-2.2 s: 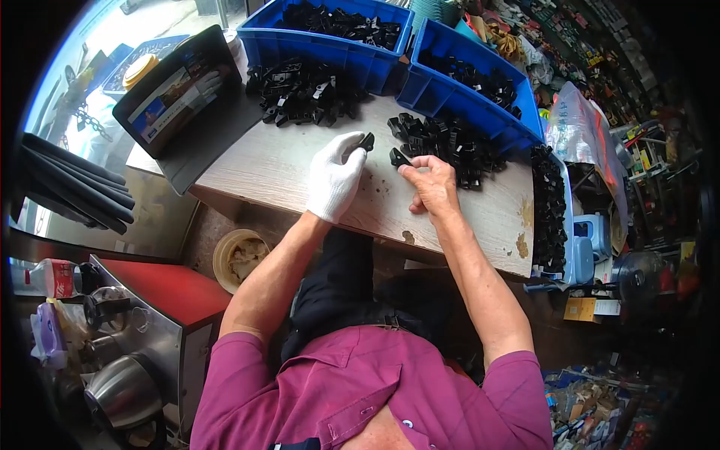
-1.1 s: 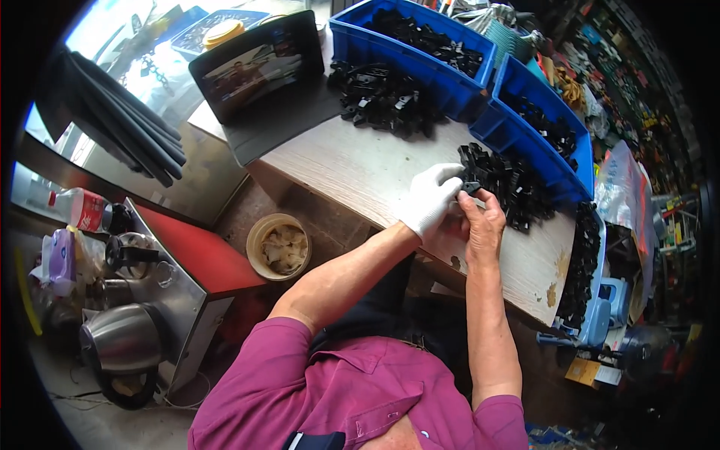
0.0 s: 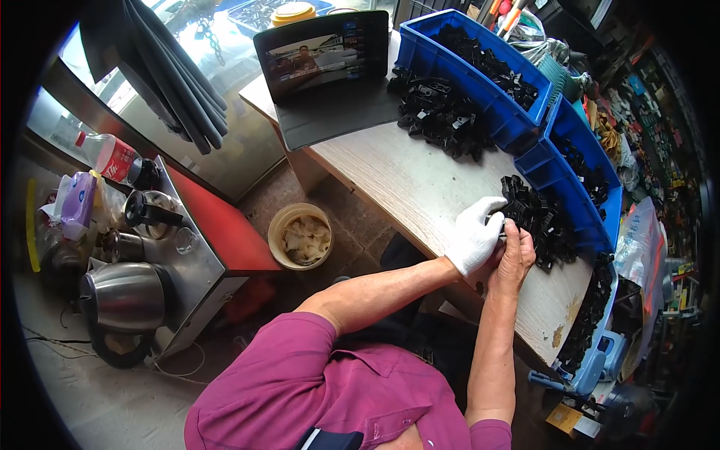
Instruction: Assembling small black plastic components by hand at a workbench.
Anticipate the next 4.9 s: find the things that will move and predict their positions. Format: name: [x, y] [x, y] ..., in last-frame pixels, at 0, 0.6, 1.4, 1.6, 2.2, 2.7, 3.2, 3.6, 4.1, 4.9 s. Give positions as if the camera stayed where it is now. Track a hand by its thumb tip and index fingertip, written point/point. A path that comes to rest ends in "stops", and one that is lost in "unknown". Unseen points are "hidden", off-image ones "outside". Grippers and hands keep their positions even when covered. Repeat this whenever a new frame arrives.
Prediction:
black plastic insert: hidden [503, 222] [505, 228] [509, 230] hidden hidden [493, 233] [490, 233] [493, 243] hidden
black plastic housing: [505, 224] [509, 227] [510, 230] [514, 232] [504, 233] [503, 234] [504, 236] [502, 237] [507, 246] hidden
left hand: [497, 215]/[501, 202] [494, 213]/[497, 199] [496, 230]/[503, 219] [503, 247]/[510, 224] [497, 245]/[501, 232] [490, 243]/[502, 216] [493, 244]/[503, 220] [489, 244]/[499, 218] [489, 249]/[503, 228] [496, 201]/[504, 198]
right hand: [509, 220]/[507, 223] [502, 231]/[505, 223] [504, 231]/[507, 227] [506, 232]/[509, 228] [497, 235]/[502, 231] [498, 233]/[500, 227] [496, 241]/[504, 230] [496, 240]/[499, 229] [500, 239]/[496, 247] [597, 300]/[583, 304]

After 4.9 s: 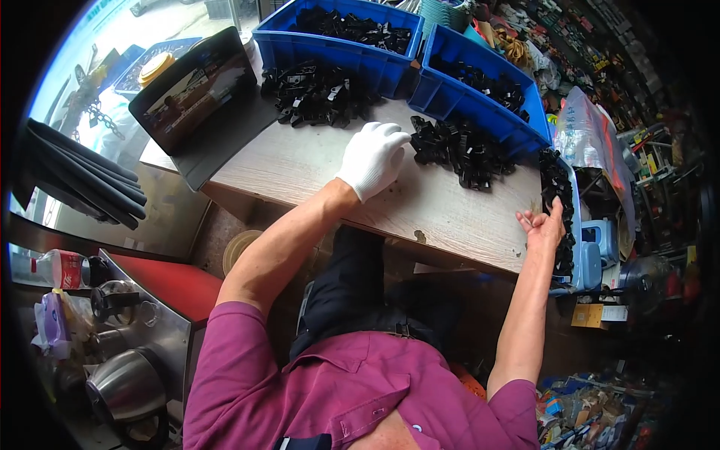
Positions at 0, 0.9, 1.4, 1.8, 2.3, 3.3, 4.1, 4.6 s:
black plastic insert: hidden hidden [341, 133] [333, 135] [339, 134] [359, 146] [375, 153] [387, 158]
black plastic housing: hidden [424, 158] [415, 161] [413, 162] [407, 161] [404, 170] [391, 174] [393, 168]
left hand: [400, 148]/[407, 141] [323, 141]/[339, 127] [329, 140]/[341, 125] [317, 134]/[325, 119] [329, 143]/[339, 135] [348, 151]/[357, 145] [363, 163]/[378, 152] [380, 165]/[385, 151]
right hand: [556, 195]/[543, 205] [429, 167]/[439, 152] [425, 167]/[433, 156] [420, 167]/[427, 153] [415, 166]/[423, 159] [411, 167]/[420, 168] [399, 183]/[405, 172] [396, 182]/[395, 164]

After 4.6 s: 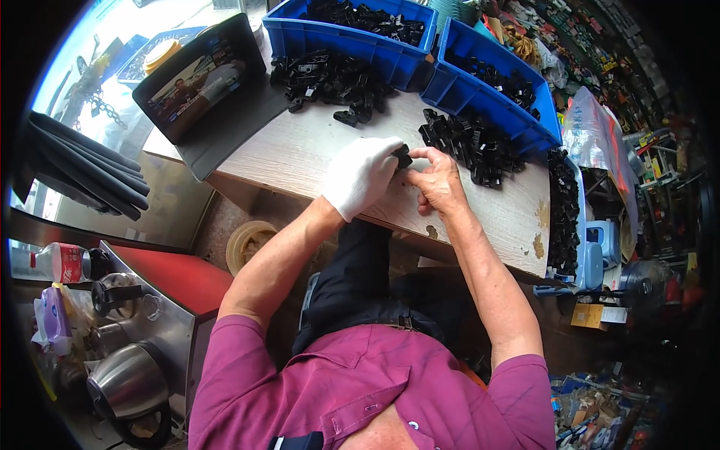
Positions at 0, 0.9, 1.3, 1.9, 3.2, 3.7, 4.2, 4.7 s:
black plastic insert: [401, 152] [406, 164] [393, 169] hidden hidden hidden hidden hidden
black plastic insert: [345, 117] [345, 117] [345, 117] [363, 132] [387, 138] [396, 151] [424, 169] [453, 195]
black plastic housing: hidden hidden hidden hidden [480, 180] [481, 190] [450, 192] [458, 198]
left hand: [394, 158]/[399, 144] [393, 174]/[400, 164] [382, 162]/[393, 145] [361, 141]/[362, 126] [376, 140]/[380, 129] [387, 152]/[383, 151] [411, 168]/[418, 161] [445, 193]/[455, 191]
right hand: [408, 176]/[407, 157] [403, 178]/[398, 160] [398, 183]/[402, 170] [542, 197]/[542, 201] [479, 190]/[486, 182] [482, 198]/[486, 196] [452, 201]/[456, 194] [453, 204]/[454, 195]

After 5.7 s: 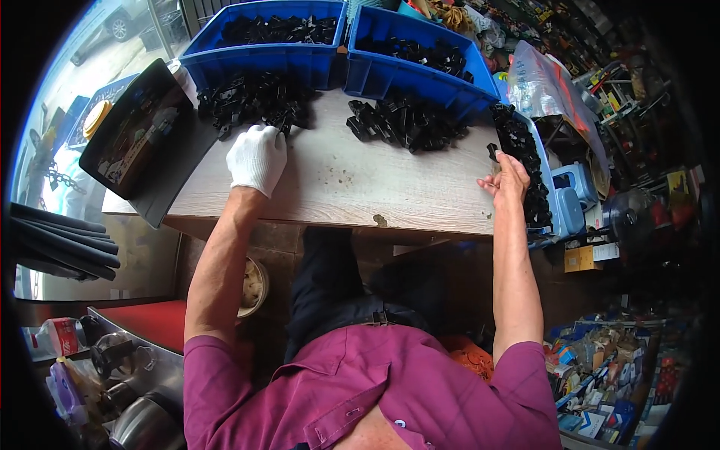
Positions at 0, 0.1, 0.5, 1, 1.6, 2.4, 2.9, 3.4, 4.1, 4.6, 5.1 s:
black plastic insert: [283, 130] [288, 132] [301, 131] [286, 136] [340, 154] [409, 178] hidden hidden hidden hidden hidden
black plastic housing: hidden hidden [438, 146] [436, 152] [424, 169] [416, 179] [413, 183] [438, 161] hidden hidden hidden
black plastic insert: hidden hidden hidden [309, 118] [309, 118] [309, 118] [309, 118] [308, 114] [324, 123] [324, 122] [353, 143]
black plastic housing: hidden hidden hidden hidden hidden hidden hidden hidden [452, 140] [441, 155] [419, 172]
left hand: [280, 133]/[271, 140] [288, 134]/[281, 140] [291, 135]/[303, 120] [283, 147]/[299, 131] [332, 163]/[337, 146] [396, 181]/[410, 172] [392, 194]/[406, 179] [307, 126]/[304, 119] [322, 129]/[321, 119] [319, 126]/[322, 116] [347, 149]/[349, 133]
right hand: [494, 150]/[494, 154] [492, 151]/[494, 154] [439, 141]/[443, 153] [434, 146]/[437, 150] [419, 175]/[428, 165] [407, 190]/[402, 178] [406, 191]/[403, 178] [439, 167]/[442, 167] [440, 143]/[450, 133] [435, 160]/[445, 166] [428, 177]/[435, 161]

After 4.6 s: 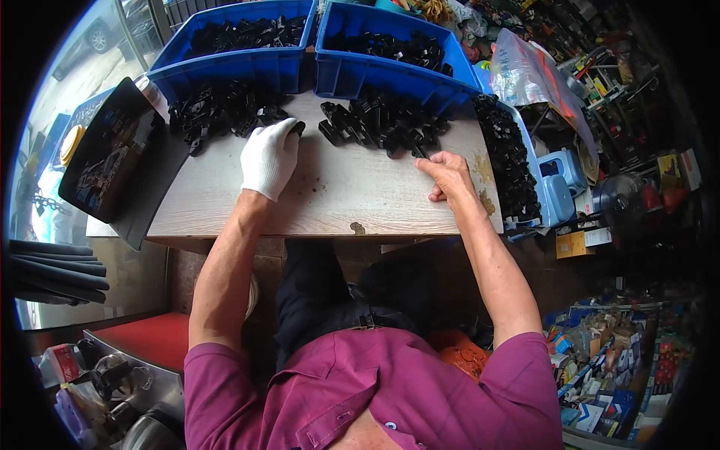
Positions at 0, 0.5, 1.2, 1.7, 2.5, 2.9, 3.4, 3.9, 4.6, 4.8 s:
black plastic insert: [297, 128] [327, 148] [391, 166] [390, 174] hidden hidden hidden hidden hidden hidden
black plastic housing: [422, 153] [398, 173] [396, 172] [398, 176] [399, 174] [410, 168] hidden hidden hidden hidden
black plastic insert: hidden hidden hidden hidden hidden hidden [284, 132] [290, 138] [317, 156] [348, 166]
black plastic housing: hidden hidden hidden hidden hidden hidden hidden [419, 150] [414, 162] [414, 165]
left hand: [292, 133]/[294, 122] [321, 155]/[322, 138] [382, 169]/[392, 159] [381, 172]/[394, 165] [379, 183]/[393, 170] [287, 134]/[285, 115] [275, 140]/[276, 125] [285, 144]/[281, 135] [306, 163]/[312, 150] [339, 173]/[344, 159]
right hand: [415, 159]/[427, 164] [408, 177]/[415, 160] [399, 184]/[399, 173] [399, 184]/[398, 176] [399, 185]/[396, 170] [409, 179]/[414, 174] [487, 144]/[492, 153] [417, 146]/[421, 152] [412, 169]/[422, 165] [412, 173]/[420, 166]

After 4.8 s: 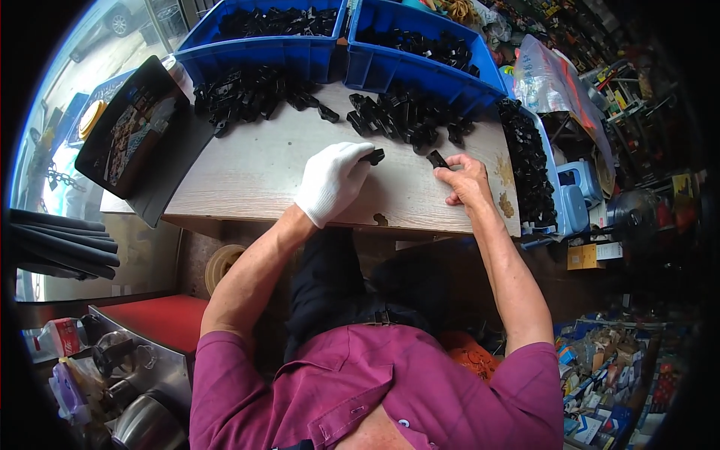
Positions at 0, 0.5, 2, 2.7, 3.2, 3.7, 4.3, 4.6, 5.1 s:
black plastic insert: [375, 156] [414, 177] hidden hidden hidden hidden hidden hidden hidden
black plastic housing: [438, 161] [423, 178] [431, 173] [440, 174] [487, 168] hidden hidden hidden hidden
black plastic housing: hidden hidden hidden hidden [453, 137] [453, 137] [451, 131] [454, 136] [439, 157]
left hand: [366, 163]/[371, 149] [406, 175]/[422, 165] [411, 184]/[417, 173] [399, 195]/[403, 177] [393, 195]/[397, 184] [393, 191]/[397, 182] [384, 179]/[388, 163] [339, 118]/[334, 109] [318, 112]/[314, 110]
right hand: [436, 169]/[444, 163] [417, 187]/[418, 174] [421, 180]/[423, 169] [444, 181]/[446, 176] [488, 171]/[491, 174] [495, 140]/[497, 147] [448, 138]/[458, 138] [453, 140]/[459, 143] [440, 162]/[444, 167]

